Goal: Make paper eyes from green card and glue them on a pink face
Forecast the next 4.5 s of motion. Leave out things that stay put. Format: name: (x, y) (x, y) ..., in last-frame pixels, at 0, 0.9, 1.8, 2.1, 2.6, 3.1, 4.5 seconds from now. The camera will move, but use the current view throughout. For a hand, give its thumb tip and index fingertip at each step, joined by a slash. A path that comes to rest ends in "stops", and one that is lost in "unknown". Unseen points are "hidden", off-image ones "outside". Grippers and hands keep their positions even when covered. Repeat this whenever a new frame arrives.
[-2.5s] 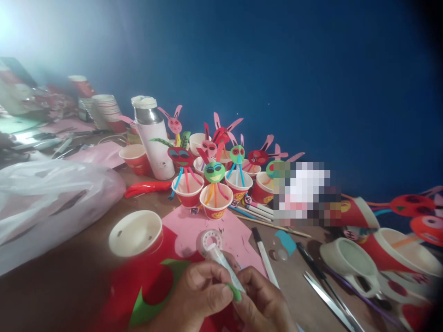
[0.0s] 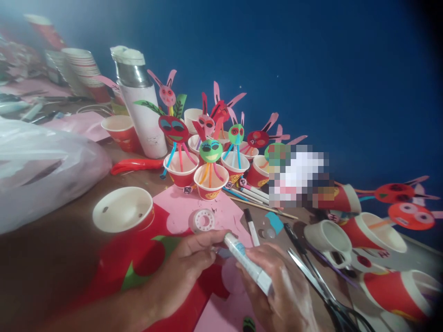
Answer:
white glue stick: (248, 264) (245, 263) (247, 262) (248, 263) (257, 260) (250, 262) (256, 255)
left hand: (220, 253)/(231, 236) (222, 255)/(234, 234) (222, 260)/(237, 231) (225, 265)/(241, 233) (226, 265)/(239, 236) (228, 272)/(241, 232) (229, 272)/(242, 236)
right hand: (248, 265)/(244, 258) (250, 266)/(240, 257) (245, 263)/(243, 254) (246, 265)/(244, 255) (252, 262)/(252, 252) (247, 265)/(246, 257) (252, 258)/(252, 251)

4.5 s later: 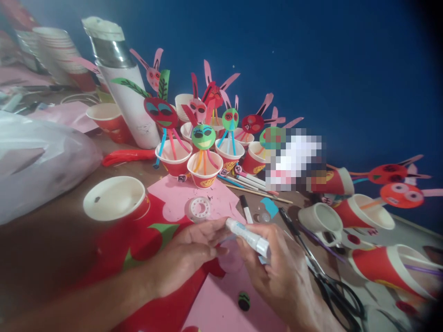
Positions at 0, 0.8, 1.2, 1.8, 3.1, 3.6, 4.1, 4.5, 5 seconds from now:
white glue stick: (248, 237) (253, 244) (252, 253) (302, 234) (266, 236) (250, 240) (244, 245) (257, 238) (254, 245)
green and black paper eye: hidden (227, 232) (222, 239) (222, 241) (241, 240) (230, 246) (228, 250) (231, 241) (225, 247)
left hand: (222, 253)/(236, 220) (224, 237)/(226, 228) (223, 238)/(217, 243) (219, 239)/(214, 243) (216, 244)/(219, 253) (228, 306)/(226, 311) (227, 303)/(225, 308) (218, 270)/(222, 277) (225, 255)/(219, 255)
right hand: (245, 240)/(244, 233) (246, 242)/(247, 240) (246, 252)/(247, 247) (285, 233)/(293, 241) (249, 238)/(249, 245) (239, 243)/(241, 253) (237, 245)/(238, 257) (238, 240)/(240, 248) (230, 243)/(237, 255)

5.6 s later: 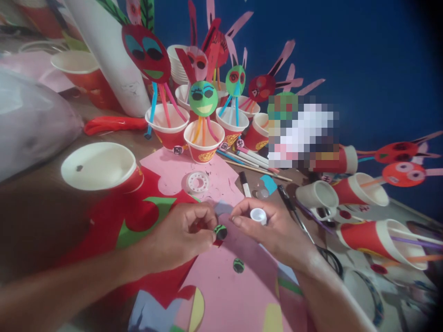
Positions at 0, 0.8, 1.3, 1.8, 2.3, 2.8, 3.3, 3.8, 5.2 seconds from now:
white glue stick: (258, 217) (260, 213) (256, 210) (248, 213) (243, 212) stops
green and black paper eye: (220, 231) (234, 222) (234, 214) (228, 218) (222, 215) stops
left hand: (211, 237)/(207, 236) (212, 235)/(219, 234) (220, 241)/(224, 238) (213, 245)/(219, 238) (210, 248)/(217, 236) (211, 250)/(218, 236) (212, 252)/(218, 235) (214, 254)/(218, 236) (215, 256)/(220, 235)

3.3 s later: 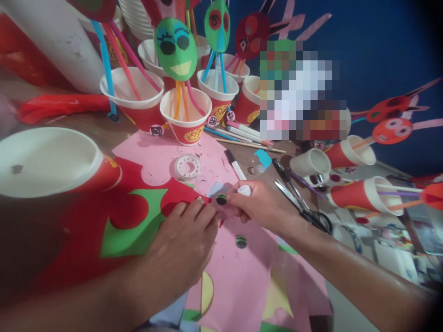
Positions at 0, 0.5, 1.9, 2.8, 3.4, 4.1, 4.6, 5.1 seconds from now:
white glue stick: (244, 191) (241, 192) (242, 193) (258, 214) (263, 237) (260, 240) (258, 241) (263, 250)
left hand: (214, 236)/(218, 218) (216, 237)/(217, 219) (217, 239)/(219, 218) (216, 238)/(221, 220) (215, 225)/(220, 227) (211, 222)/(224, 224) (209, 211)/(217, 203) (212, 215)/(216, 209)
right hand: (231, 200)/(231, 205) (229, 200)/(229, 204) (231, 201)/(229, 206) (252, 210)/(235, 201) (257, 235)/(245, 233) (253, 240)/(245, 241) (255, 241)/(245, 238) (257, 244)/(245, 240)

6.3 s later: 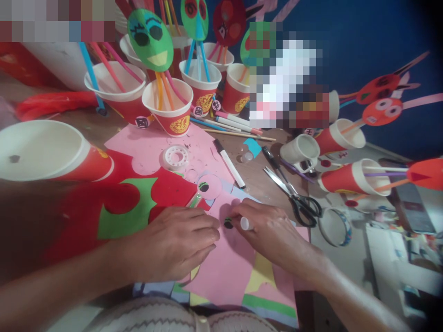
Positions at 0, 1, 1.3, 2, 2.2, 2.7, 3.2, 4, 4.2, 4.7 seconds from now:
white glue stick: (244, 223) (242, 220) (256, 207) (258, 201) (255, 204) (255, 200) (268, 215) (258, 247) (296, 227) (239, 224)
green and black paper eye: (228, 222) (228, 222) (239, 210) (241, 206) (241, 206) (241, 204) (233, 207) (214, 213) (213, 210) (211, 205)
left hand: (212, 241)/(215, 247) (207, 243)/(207, 249) (209, 241)/(208, 248) (210, 242)/(209, 247) (210, 242)/(211, 247) (210, 242)/(210, 246) (215, 223)/(229, 233) (214, 206)/(212, 226) (213, 205)/(215, 222) (212, 205)/(217, 218)
right hand: (239, 220)/(233, 220) (237, 218)/(233, 218) (246, 205)/(244, 204) (247, 200)/(245, 196) (246, 204)/(244, 200) (250, 199)/(245, 203) (251, 200)/(246, 202) (238, 235)/(230, 221) (311, 252)/(272, 215) (242, 242)/(238, 219)

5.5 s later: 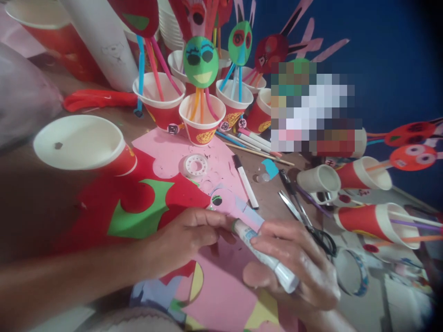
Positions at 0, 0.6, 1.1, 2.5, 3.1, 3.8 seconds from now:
white glue stick: (266, 255) (257, 258) (266, 251) (261, 260) (263, 256) (272, 253)
green and black paper eye: (235, 224) (237, 223) (237, 222) hidden (244, 227) (226, 218)
left hand: (224, 239)/(247, 232) (234, 242)/(249, 237) (235, 246)/(250, 236) (222, 260)/(244, 256) (238, 250)/(250, 229) (230, 212)/(231, 226)
right hand: (250, 269)/(255, 248) (236, 249)/(245, 254) (248, 239)/(255, 249) (242, 247)/(248, 255) (247, 246)/(251, 253) (265, 253)/(263, 252)

